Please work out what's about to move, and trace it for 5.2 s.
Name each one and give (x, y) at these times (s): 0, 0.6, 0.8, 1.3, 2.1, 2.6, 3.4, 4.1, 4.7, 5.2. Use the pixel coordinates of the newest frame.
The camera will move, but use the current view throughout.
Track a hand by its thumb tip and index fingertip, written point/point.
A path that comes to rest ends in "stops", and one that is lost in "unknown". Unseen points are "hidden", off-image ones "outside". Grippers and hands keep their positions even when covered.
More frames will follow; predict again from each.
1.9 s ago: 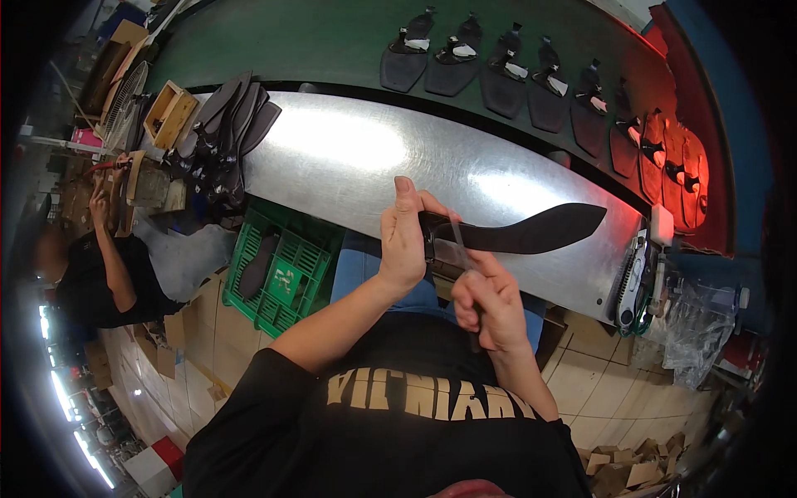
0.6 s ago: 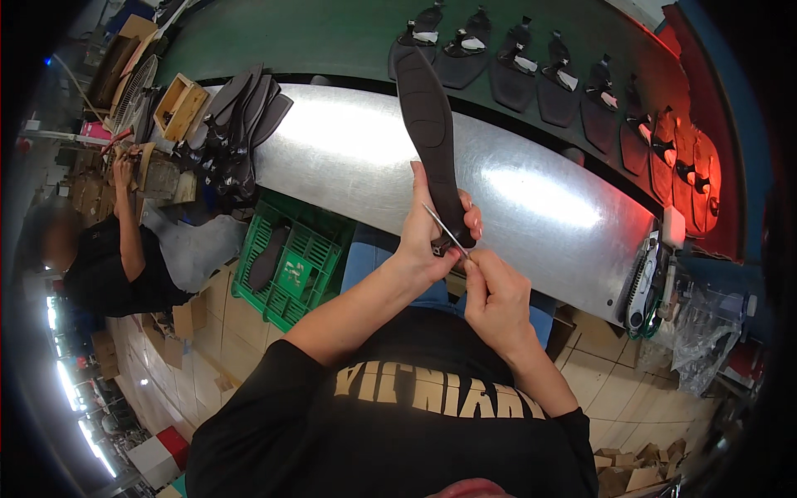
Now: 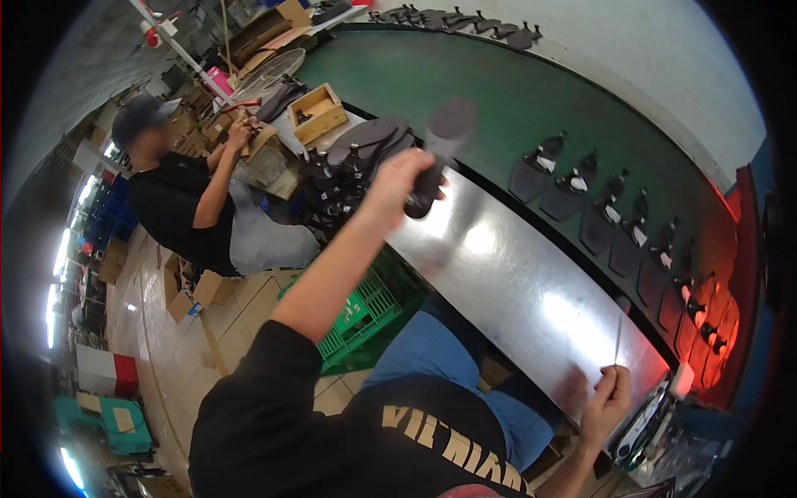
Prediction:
thin metal rod tool with handle: (615, 364) (645, 380) (644, 376) (652, 387) (645, 395) stops
black square-toed shoe sole: (536, 172) (536, 172) (536, 172) (551, 166) (565, 361) (549, 374) (546, 379) (545, 392) stops
glossy black shoe heel: (540, 161) (540, 161) (540, 161) (538, 153) (534, 338) (523, 348) (523, 352) (526, 369) stops
left hand: (426, 158)/(434, 164) (422, 119)/(410, 105) (524, 153)/(520, 135) (533, 158)/(530, 146) (518, 338)/(528, 322) (511, 351)/(523, 332) (509, 358)/(523, 338) (498, 372)/(527, 358) (505, 370)/(535, 356) (506, 363)/(536, 349)
right hand: (611, 371)/(604, 374) (634, 400)/(648, 382) (630, 399)/(645, 379) (647, 404)/(664, 385) (548, 382)/(577, 374) (527, 391)/(553, 361) (526, 395)/(548, 368) (530, 398)/(548, 373) (526, 397)/(543, 369) (524, 390)/(528, 379)

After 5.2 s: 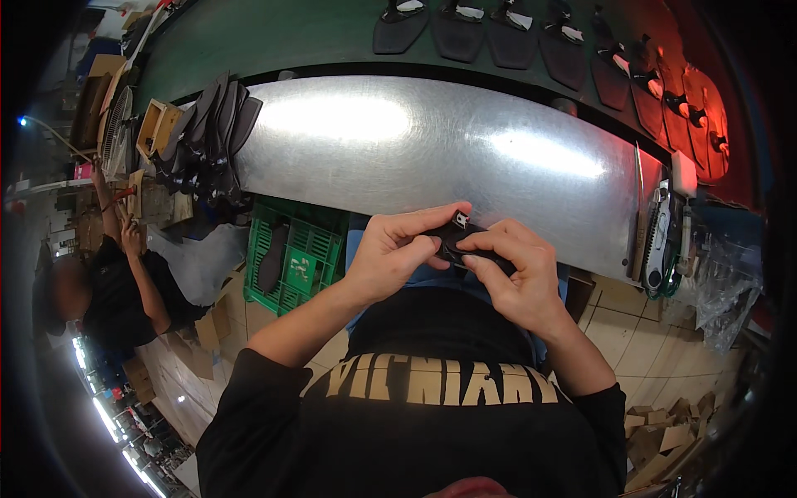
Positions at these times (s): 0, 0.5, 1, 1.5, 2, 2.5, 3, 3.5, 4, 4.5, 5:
thin metal rod tool with handle: (641, 212) (641, 212) (641, 212) (641, 212) (641, 212) (641, 212) (569, 236) (493, 232) (484, 235) (455, 247) (466, 232)
black square-toed shoe sole: (488, 259) (481, 265) (483, 263) (486, 258) (486, 260) (516, 208) (505, 178) (527, 162) (525, 201) (521, 206) (437, 102)
glossy black shoe heel: (456, 232) (452, 232) (453, 226) (443, 247) (438, 264) (405, 212) (420, 229) (441, 231) (427, 214) (415, 212) (428, 214)
left hand: (434, 240)/(460, 206) (435, 243)/(459, 215) (435, 237)/(460, 209) (433, 227)/(457, 217) (453, 247)/(462, 242) (413, 189)/(422, 183) (424, 191)/(441, 194) (446, 184)/(455, 198) (383, 152)/(448, 194) (363, 154)/(432, 189) (410, 147)/(441, 176)
right hand: (475, 260)/(471, 247) (468, 273)/(462, 255) (464, 270)/(469, 254) (477, 256)/(485, 236) (472, 259)/(482, 247) (592, 199)/(611, 176) (567, 234)/(561, 208) (493, 245)/(488, 209) (487, 246)/(469, 217) (469, 256)/(461, 247) (474, 241)/(471, 234)

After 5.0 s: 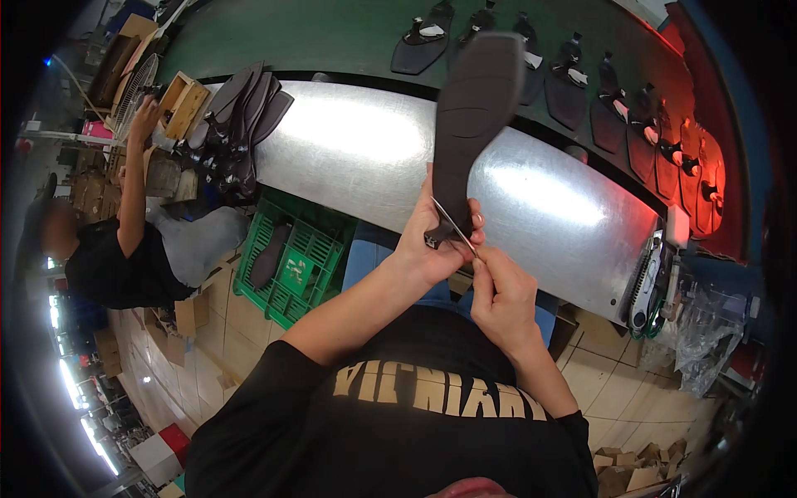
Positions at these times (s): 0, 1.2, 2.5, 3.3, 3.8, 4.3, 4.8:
thin metal rod tool with handle: (476, 254) (631, 228) (653, 253) (643, 247) (505, 266) (501, 266) (508, 270)
black square-toed shoe sole: (466, 131) (289, 102) (293, 109) stops
glossy black shoe heel: (440, 233) hidden (264, 175) stops
black square-toed shoe sole: (422, 45) (422, 45) (509, 208) (535, 199) stops
glossy black shoe heel: (425, 31) (425, 31) (477, 186) (466, 194) (488, 205) (484, 217) (495, 224)
left hand: (431, 168)/(457, 200) (303, 115)/(287, 94) (465, 178)/(477, 162) (438, 169)/(455, 180) (455, 198)/(475, 189) (454, 240)/(477, 195) (465, 250)/(486, 191)
right hand: (478, 265)/(477, 257) (624, 254)/(635, 226) (539, 210)/(557, 207) (631, 252)/(640, 232) (496, 269)/(506, 208) (490, 271)/(498, 212) (497, 269)/(496, 222)

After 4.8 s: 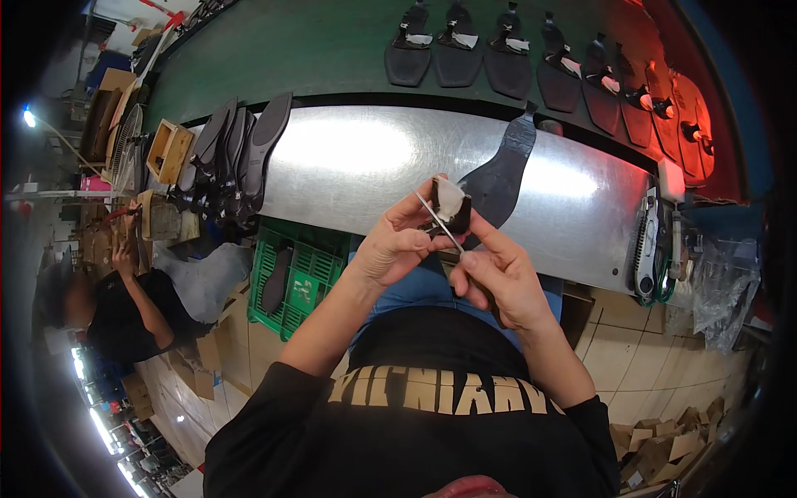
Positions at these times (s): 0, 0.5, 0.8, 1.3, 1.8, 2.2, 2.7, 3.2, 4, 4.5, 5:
thin metal rod tool with handle: (462, 251) (463, 260) (474, 240) (569, 225) (614, 210) (621, 216) (630, 230) stops
black square-toed shoe sole: (502, 177) (502, 177) (502, 177) (502, 177) (502, 177) (502, 177) (502, 177) (529, 257) (509, 254) (500, 253) (489, 256)
glossy black shoe heel: (450, 209) (454, 229) (466, 213) (466, 206) (491, 188) (500, 189) (489, 192) (507, 231) (449, 241) (452, 231) (446, 239)
left hand: (426, 241)/(445, 180) (429, 264)/(449, 204) (450, 253)/(460, 195) (452, 224)/(466, 184) (481, 209)/(480, 169) (490, 206)/(490, 178) (487, 214)/(483, 192) (488, 247)/(493, 225) (425, 224)/(436, 212) (429, 221)/(448, 206) (436, 246)/(443, 217)
right hand: (467, 254)/(460, 208) (466, 265)/(449, 245) (475, 245)/(459, 229) (561, 237)/(557, 206) (610, 224)/(612, 196) (617, 225)/(627, 194) (570, 217)/(577, 188) (572, 229)/(556, 207) (486, 286)/(522, 273) (491, 284)/(505, 238) (487, 280)/(493, 241)

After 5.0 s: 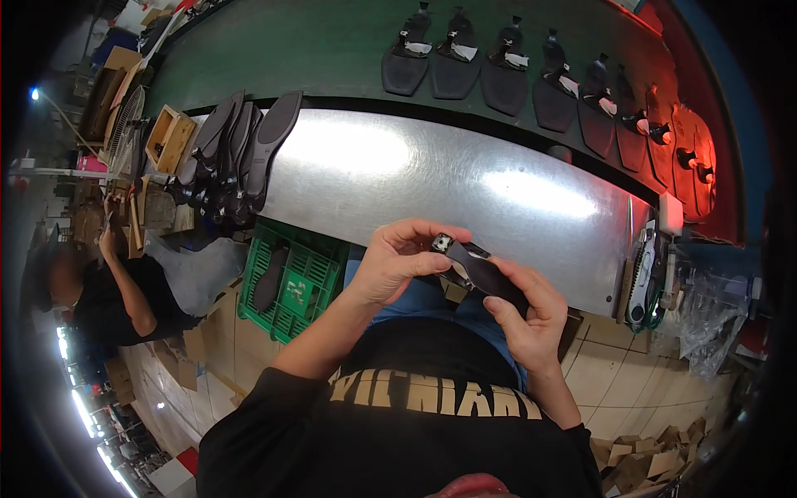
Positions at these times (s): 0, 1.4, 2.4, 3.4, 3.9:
black square-toed shoe sole: (492, 278) (493, 297) (494, 293) (488, 294) (488, 280)
glossy black shoe heel: (452, 258) (456, 280) (464, 270) (464, 261) (455, 261)
left hand: (442, 264)/(450, 236) (435, 286)/(455, 264) (438, 273)/(468, 247) (449, 269)/(466, 250) (443, 249)/(466, 231)
right hand: (489, 300)/(498, 264) (483, 307)/(487, 272) (480, 295)/(476, 280) (471, 309)/(475, 290) (474, 302)/(476, 286)

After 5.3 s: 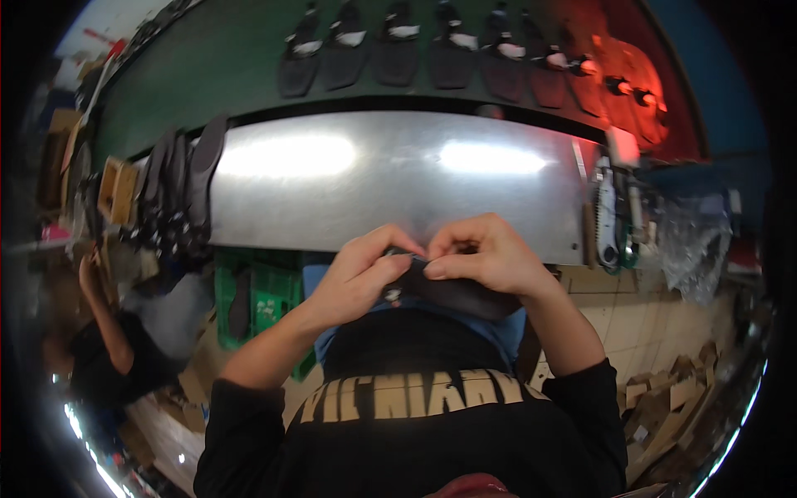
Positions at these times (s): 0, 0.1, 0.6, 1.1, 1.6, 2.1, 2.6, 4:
thin metal rod tool with handle: (587, 202) (587, 202) (570, 190) (419, 272) (444, 245) (432, 245) (407, 256) (404, 247)
black square-toed shoe sole: (451, 291) (450, 273) (392, 177) (443, 167) (442, 194) (442, 207) (449, 222) (339, 144)
glossy black shoe heel: (397, 280) (383, 257) (336, 232) (385, 244) (384, 260) (369, 246) (360, 244) (366, 239)
left hand: (403, 258)/(416, 257) (393, 236)/(410, 233) (330, 203)/(353, 197) (381, 200)/(395, 209) (380, 209)/(396, 221) (313, 204)/(391, 226) (281, 217)/(387, 222) (309, 180)/(377, 201)
right hand: (429, 269)/(434, 267) (443, 257)/(449, 253) (570, 201)/(573, 178) (428, 275)/(421, 223) (439, 253)/(423, 244) (429, 250)/(408, 235) (413, 264)/(411, 258) (408, 255)/(415, 256)

